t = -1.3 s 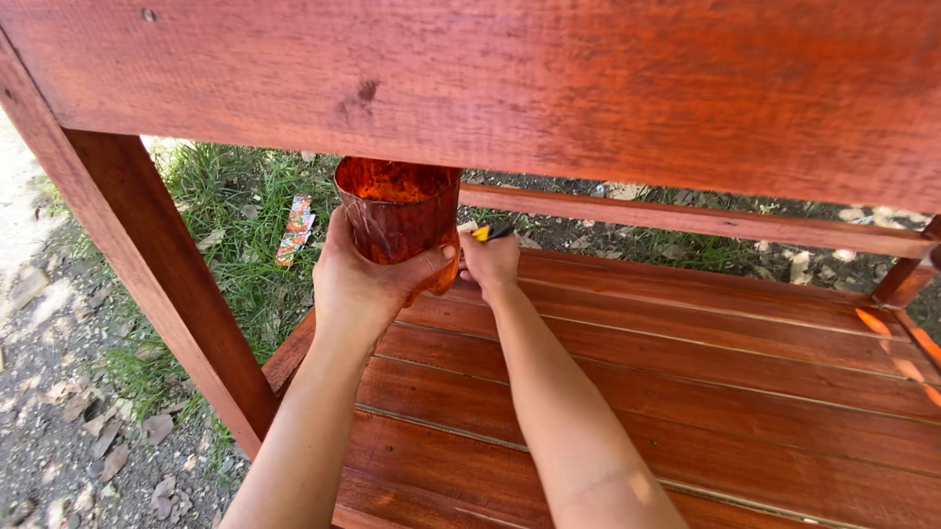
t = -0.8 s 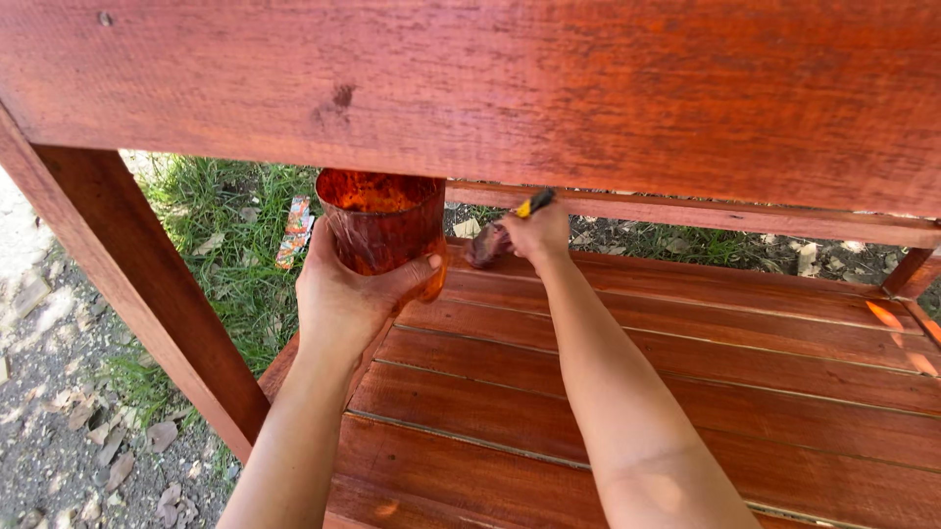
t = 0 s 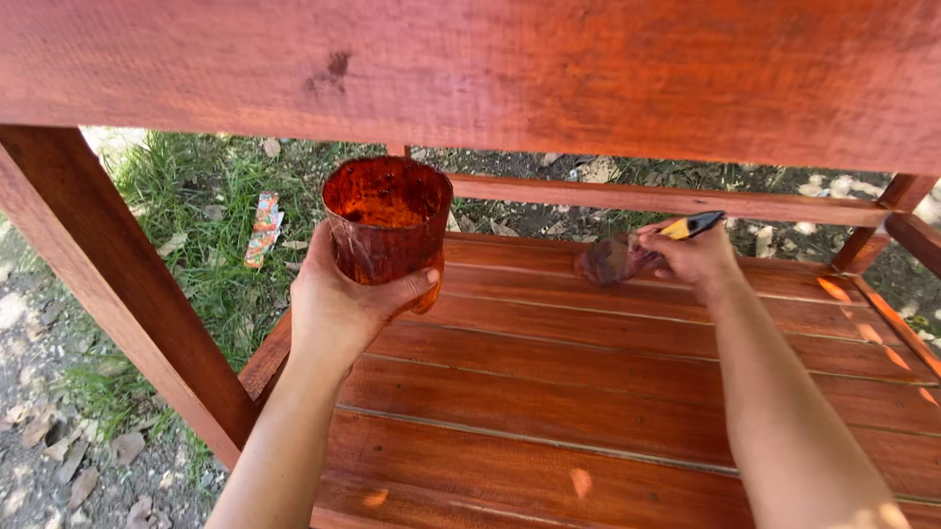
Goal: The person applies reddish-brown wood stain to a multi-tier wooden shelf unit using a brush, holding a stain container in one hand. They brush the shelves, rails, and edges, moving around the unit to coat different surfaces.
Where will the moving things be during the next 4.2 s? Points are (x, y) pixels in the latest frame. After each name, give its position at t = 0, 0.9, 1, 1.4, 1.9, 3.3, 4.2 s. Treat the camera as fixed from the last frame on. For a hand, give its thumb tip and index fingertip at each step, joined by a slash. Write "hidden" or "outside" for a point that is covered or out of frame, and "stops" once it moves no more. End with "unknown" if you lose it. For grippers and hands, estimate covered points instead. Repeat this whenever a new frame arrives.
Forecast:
red-stained cut plastic bottle container: (388, 231) (439, 227) (426, 222) (400, 212) (490, 224) (591, 247) (589, 252)
paintbrush with yellow and black handle: (650, 247) (784, 265) (689, 253) (458, 230) (817, 275) (792, 265) (840, 265)
left hand: (429, 278)/(371, 224) (472, 275)/(411, 213) (465, 266)/(403, 210) (447, 260)/(377, 216) (525, 275)/(456, 202) (614, 311)/(551, 228) (613, 317)/(543, 225)
right hand: (640, 231)/(641, 228) (778, 273)/(768, 252) (685, 259)/(676, 241) (411, 243)/(410, 236) (810, 293)/(797, 264) (794, 284)/(778, 270) (835, 284)/(811, 270)

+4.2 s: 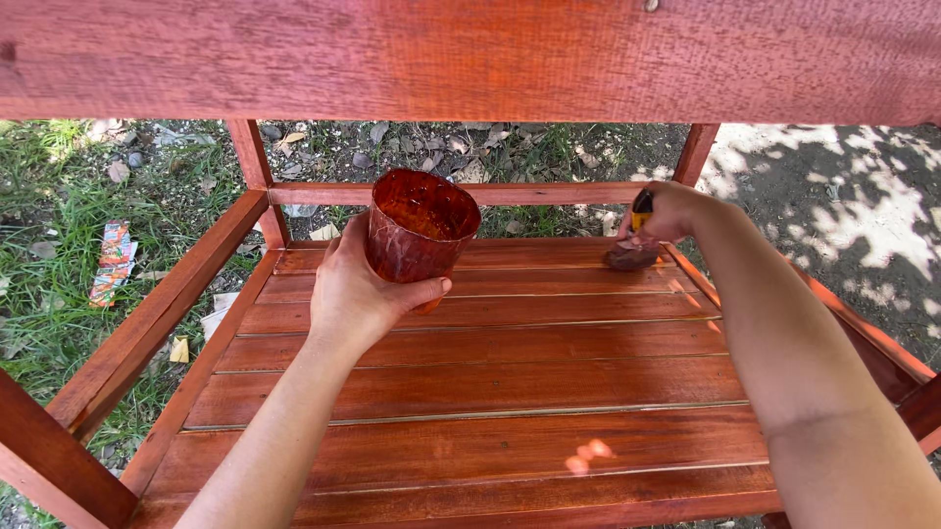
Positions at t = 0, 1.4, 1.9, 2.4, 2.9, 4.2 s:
red-stained cut plastic bottle container: (419, 234) (380, 227) (380, 223) (307, 219) (275, 203) (274, 213)
paintbrush with yellow and black handle: (635, 231) (574, 240) (593, 251) (524, 251) (423, 259) (677, 235)
left hand: (444, 288)/(378, 215) (405, 279)/(342, 218) (407, 280)/(340, 219) (345, 268)/(273, 204) (314, 249)/(241, 200) (311, 256)/(241, 204)
right hand: (634, 246)/(618, 238) (560, 244)/(591, 237) (577, 250)/(592, 246) (521, 242)/(524, 242) (412, 255)/(431, 245) (670, 240)/(690, 213)

